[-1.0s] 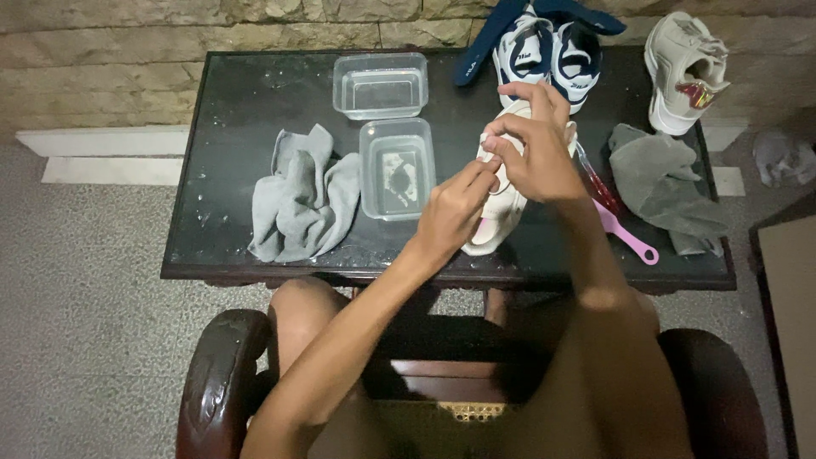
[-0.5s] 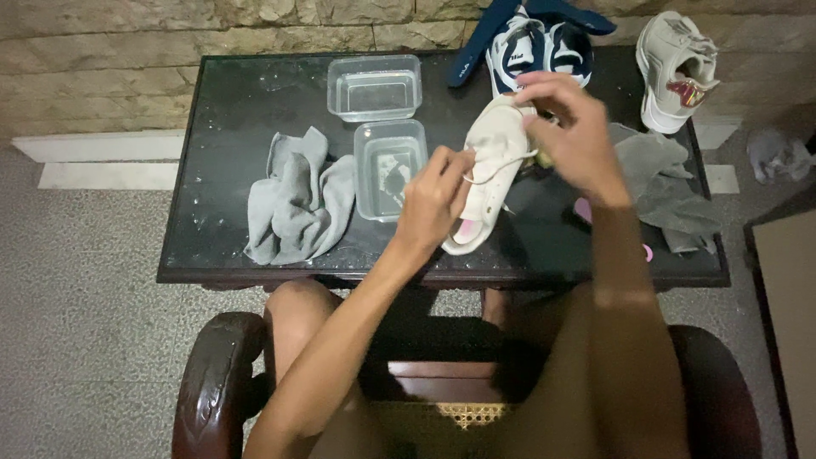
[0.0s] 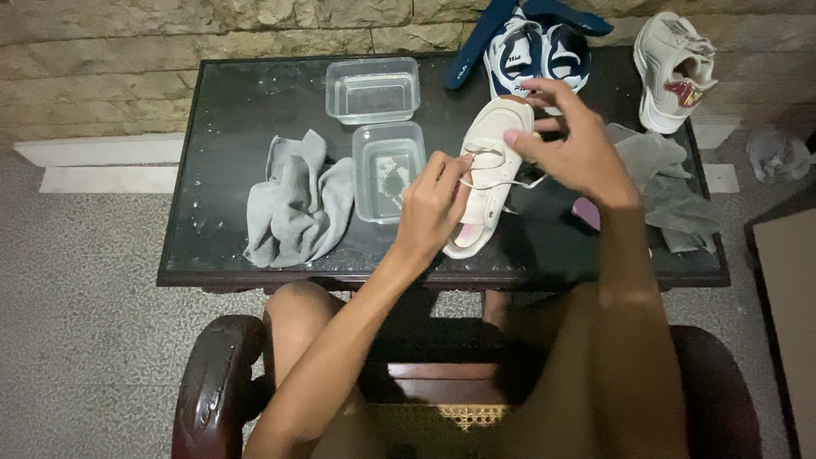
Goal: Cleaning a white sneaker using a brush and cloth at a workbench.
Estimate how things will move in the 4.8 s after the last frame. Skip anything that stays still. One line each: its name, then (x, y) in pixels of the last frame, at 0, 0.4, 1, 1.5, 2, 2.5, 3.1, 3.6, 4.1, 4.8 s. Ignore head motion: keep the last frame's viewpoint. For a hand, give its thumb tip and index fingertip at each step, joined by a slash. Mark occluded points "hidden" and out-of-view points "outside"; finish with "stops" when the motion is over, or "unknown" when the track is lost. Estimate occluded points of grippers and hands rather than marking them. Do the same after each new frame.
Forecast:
white sneaker with pink insole: (487, 176) (491, 171) (500, 156) (494, 156) (489, 152) (483, 155) (481, 149) (477, 143) stops
white shoelace: (497, 182) (462, 189) (471, 207) (462, 201) (460, 194) stops
left hand: (467, 174)/(470, 168) (467, 196)/(465, 195) (484, 174)/(477, 142) (466, 161)/(469, 137) (465, 154)/(467, 136) (473, 155)/(459, 123) (455, 154)/(455, 130) (453, 154)/(449, 124) (450, 162)/(457, 125) (454, 165)/(444, 125)
right hand: (509, 139)/(521, 86) (507, 145)/(511, 90) (511, 134)/(524, 76) (487, 145)/(518, 70) (485, 140)/(510, 67) (484, 136)/(501, 73) (475, 132)/(492, 145) (465, 129)/(466, 134) (467, 132)/(469, 137) (456, 128)/(455, 118)

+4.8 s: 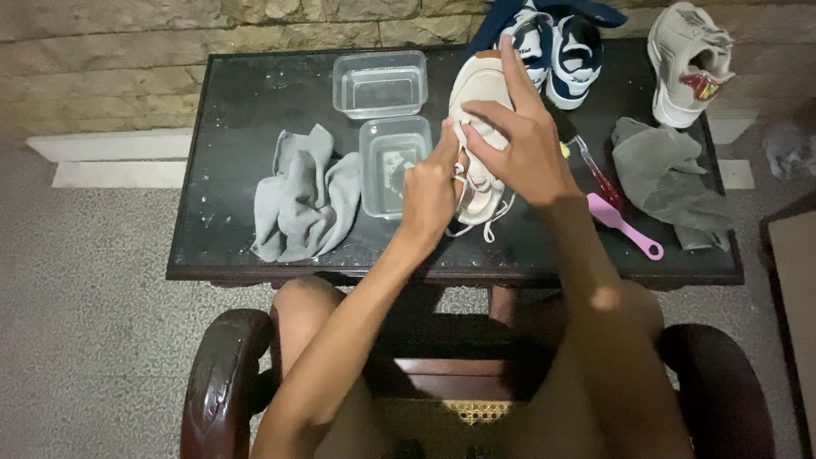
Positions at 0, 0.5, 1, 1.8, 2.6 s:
white sneaker with pink insole: (481, 139) (488, 144) (572, 182) (469, 131) (479, 151)
white shoelace: (462, 189) (469, 186) (519, 168) (472, 216) (472, 226)
left hand: (461, 160)/(451, 119) (459, 185)/(469, 123) (528, 223)/(531, 188) (446, 130)/(444, 118) (465, 140)/(480, 129)
right hand: (465, 122)/(463, 112) (469, 121)/(476, 119) (478, 65)/(469, 67) (461, 223)/(496, 197) (489, 232)/(487, 230)

